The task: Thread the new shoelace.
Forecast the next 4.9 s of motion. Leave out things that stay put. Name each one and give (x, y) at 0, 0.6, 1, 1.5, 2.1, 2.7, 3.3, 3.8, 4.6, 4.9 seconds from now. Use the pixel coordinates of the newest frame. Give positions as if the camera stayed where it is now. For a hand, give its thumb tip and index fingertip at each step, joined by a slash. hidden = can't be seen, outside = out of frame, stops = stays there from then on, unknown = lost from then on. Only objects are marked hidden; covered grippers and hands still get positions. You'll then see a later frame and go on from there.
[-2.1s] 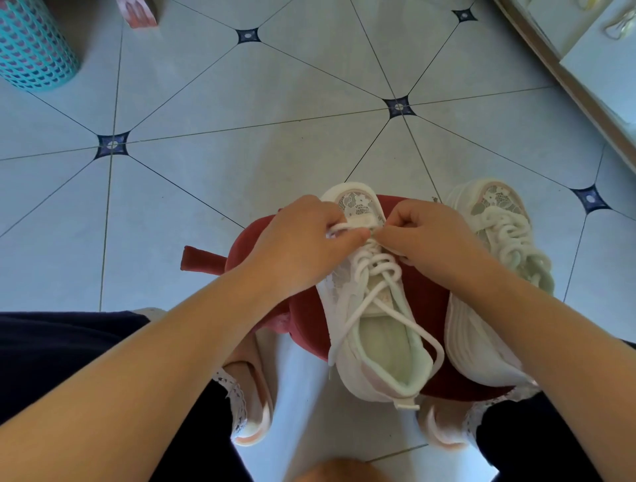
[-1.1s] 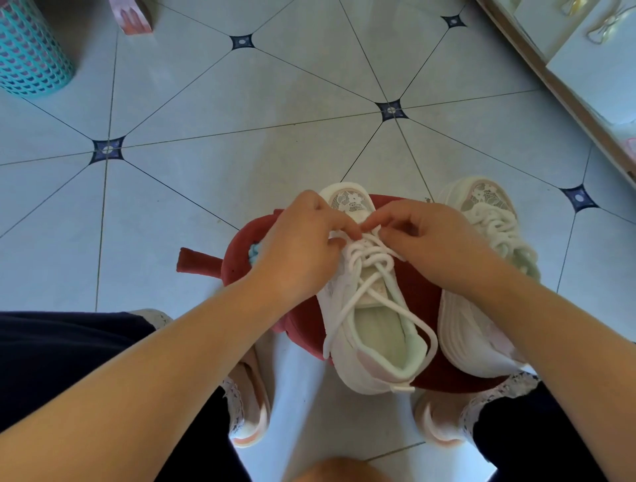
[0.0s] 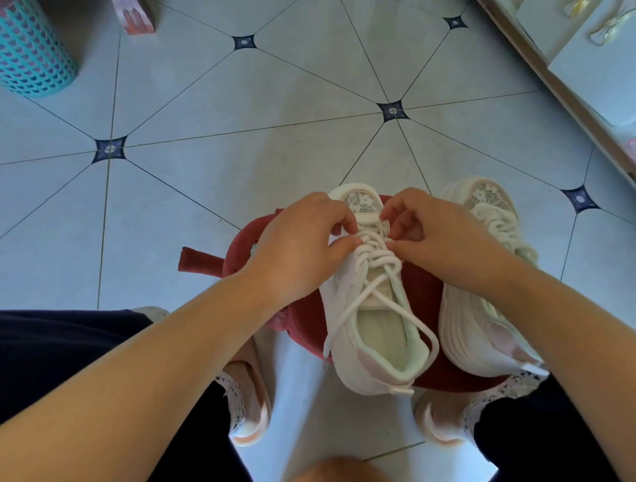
white shoelace: (376, 268) (375, 274) (382, 271) (373, 269) (372, 264) (374, 264) (374, 271) (370, 280) (374, 269) (372, 274)
left hand: (359, 233)/(355, 228) (357, 232)/(362, 233) (368, 235)/(368, 234) (346, 234)/(348, 242) (340, 227)/(345, 241) (344, 225)/(345, 244) (362, 228)/(369, 234) (357, 237)/(351, 250) (356, 228)/(367, 230) (363, 233)/(353, 234)
right hand: (380, 243)/(376, 220) (360, 232)/(362, 239) (373, 217)/(369, 227) (373, 229)/(377, 238) (395, 222)/(379, 215) (392, 218)/(407, 218) (372, 233)/(365, 239) (370, 239)/(377, 247) (378, 236)/(370, 232) (373, 231)/(370, 233)

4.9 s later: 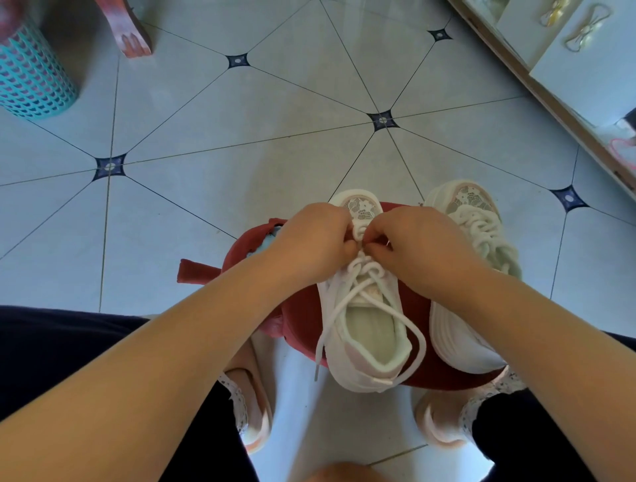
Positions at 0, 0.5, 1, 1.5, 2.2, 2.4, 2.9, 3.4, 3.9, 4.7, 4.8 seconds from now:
white shoelace: (363, 275) (363, 264) (363, 260) (364, 261) (364, 261) (368, 271) (365, 272) (364, 263) (368, 262) (364, 264) (362, 263)
left hand: (352, 236)/(343, 237) (341, 237)/(342, 242) (310, 236)/(322, 241) (334, 229)/(334, 239) (338, 222)/(335, 202) (366, 236)/(364, 238) (352, 244)/(357, 246) (325, 239)/(336, 232) (333, 256)/(339, 255) (318, 244)/(308, 258) (310, 246)/(301, 259)
right hand: (361, 234)/(359, 236) (383, 239)/(382, 242) (403, 239)/(405, 240) (388, 230)/(389, 235) (397, 230)/(400, 220) (373, 244)/(367, 244) (367, 259)/(365, 255) (394, 255)/(402, 257) (386, 251)/(389, 253) (396, 259)/(405, 263) (405, 258)/(415, 262)

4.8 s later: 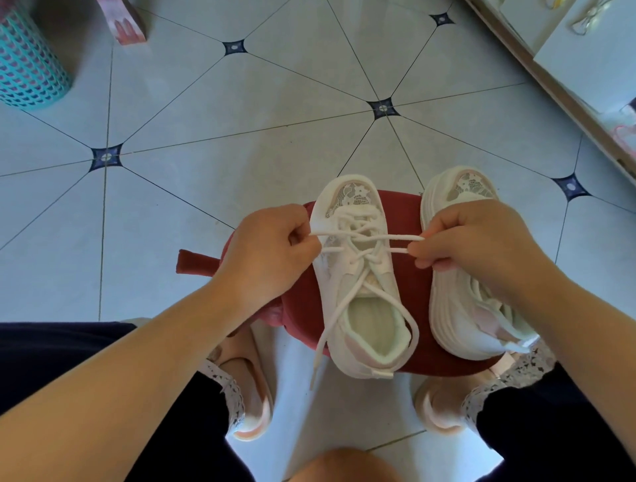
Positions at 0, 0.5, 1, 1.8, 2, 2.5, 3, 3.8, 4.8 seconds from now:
white sneaker with floral mesh: (359, 277) (361, 276) (360, 276) (362, 276) (360, 277) (359, 277) (362, 279) (362, 279) (355, 302)
left hand: (308, 235)/(299, 247) (343, 221)/(341, 228) (334, 226)/(320, 215) (330, 234)/(328, 249) (325, 240)/(321, 251) (327, 232)/(328, 245) (340, 228)/(329, 241) (350, 249)/(318, 250) (268, 216)/(263, 223)
right hand: (405, 246)/(415, 250) (378, 227)/(381, 234) (403, 220)/(405, 211) (390, 243)/(403, 256) (397, 243)/(401, 249) (399, 238)/(402, 247) (400, 237)/(398, 239) (390, 264)/(410, 255) (466, 223)/(497, 256)

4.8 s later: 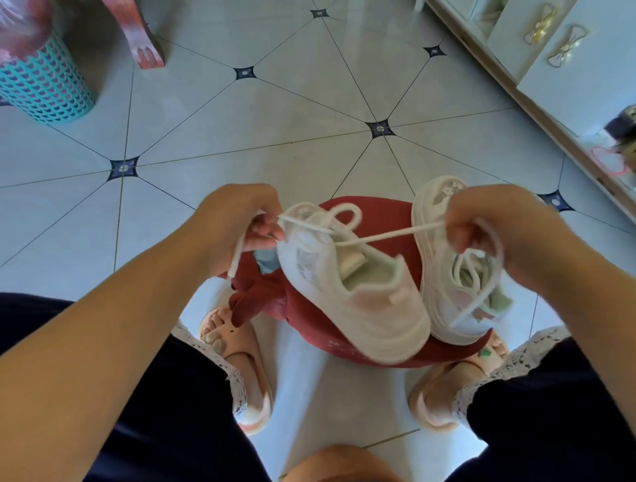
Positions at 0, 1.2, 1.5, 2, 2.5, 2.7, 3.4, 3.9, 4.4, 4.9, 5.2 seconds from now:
white sneaker with floral mesh: (350, 281) (335, 255) (335, 256) (332, 259) (333, 257) (333, 261) (340, 260) (328, 256) (333, 249) (342, 244) (344, 253)
white shoelace: (346, 237) (348, 241) (346, 228) (348, 223) (355, 227) (350, 232) (357, 232) (346, 235) (345, 225) (364, 228) (377, 216)
left hand: (278, 210)/(273, 214) (331, 173)/(325, 187) (365, 176)/(363, 182) (343, 238)/(345, 212) (334, 236)/(343, 217) (327, 232)/(342, 217) (328, 221)/(361, 210) (335, 238)/(314, 232) (299, 226)/(302, 212) (329, 225)/(332, 203) (355, 221)/(353, 217)
right hand: (441, 215)/(464, 238) (403, 161)/(421, 177) (345, 201)/(344, 194) (347, 193)/(352, 200) (370, 182)/(375, 188) (368, 237)/(359, 220) (383, 226)/(391, 221) (342, 253)/(366, 258) (365, 217)/(386, 232) (379, 236)/(389, 236) (385, 217)/(388, 197)

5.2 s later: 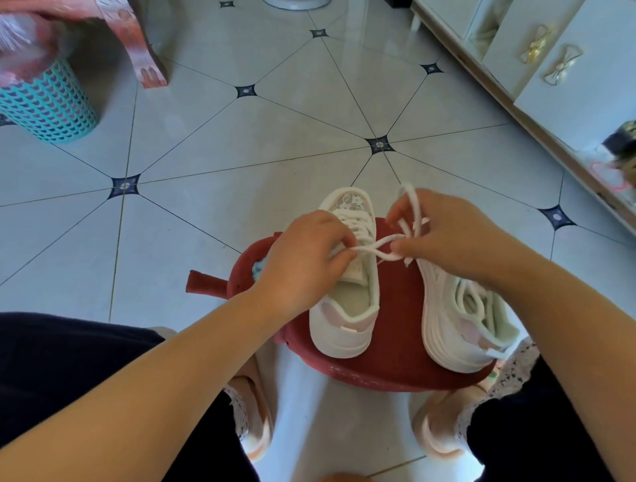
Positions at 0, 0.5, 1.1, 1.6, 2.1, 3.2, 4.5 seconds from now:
white sneaker with floral mesh: (348, 278) (348, 278) (348, 278) (348, 278) (348, 278) (348, 282) (371, 275)
white sneaker with floral mesh: (463, 290) (463, 290) (463, 290) (463, 290) (463, 290) (464, 298) (439, 277)
white shoelace: (378, 241) (387, 220) (357, 246) (354, 250) (356, 261) (364, 255) (364, 255)
left hand: (355, 246)/(354, 242) (390, 238)/(384, 205) (347, 239)/(353, 234) (346, 248)/(351, 238) (346, 280)/(363, 278) (356, 267)/(337, 225) (373, 232)/(360, 205)
right hand: (386, 243)/(389, 223) (357, 197)/(368, 186) (349, 226)/(343, 236) (340, 270)/(341, 274) (390, 278)/(391, 266) (436, 245)/(421, 231) (447, 238)/(450, 207)

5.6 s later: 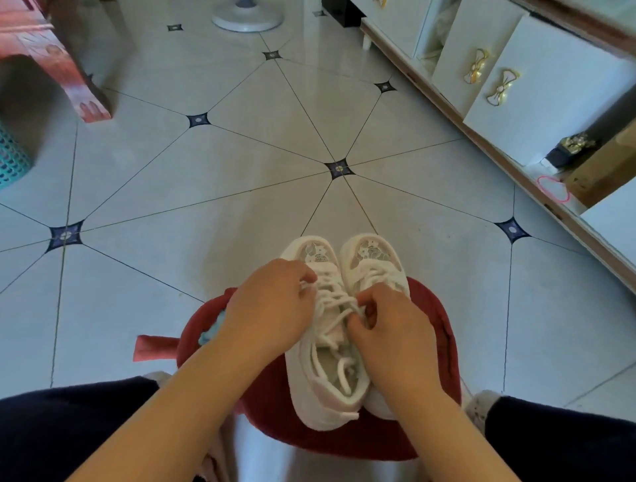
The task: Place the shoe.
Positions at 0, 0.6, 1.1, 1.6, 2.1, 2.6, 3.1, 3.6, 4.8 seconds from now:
white sneaker with floral mesh: (323, 333) (344, 248) hidden hidden hidden hidden hidden hidden hidden
white sneaker with floral mesh: (380, 313) (414, 214) hidden hidden hidden hidden hidden hidden hidden
white shoelace: (333, 315) (371, 224) hidden hidden hidden hidden hidden hidden hidden
left hand: (314, 272)/(320, 263) (331, 194)/(339, 202) unknown
right hand: (349, 304)/(351, 298) (389, 233)/(391, 225) unknown

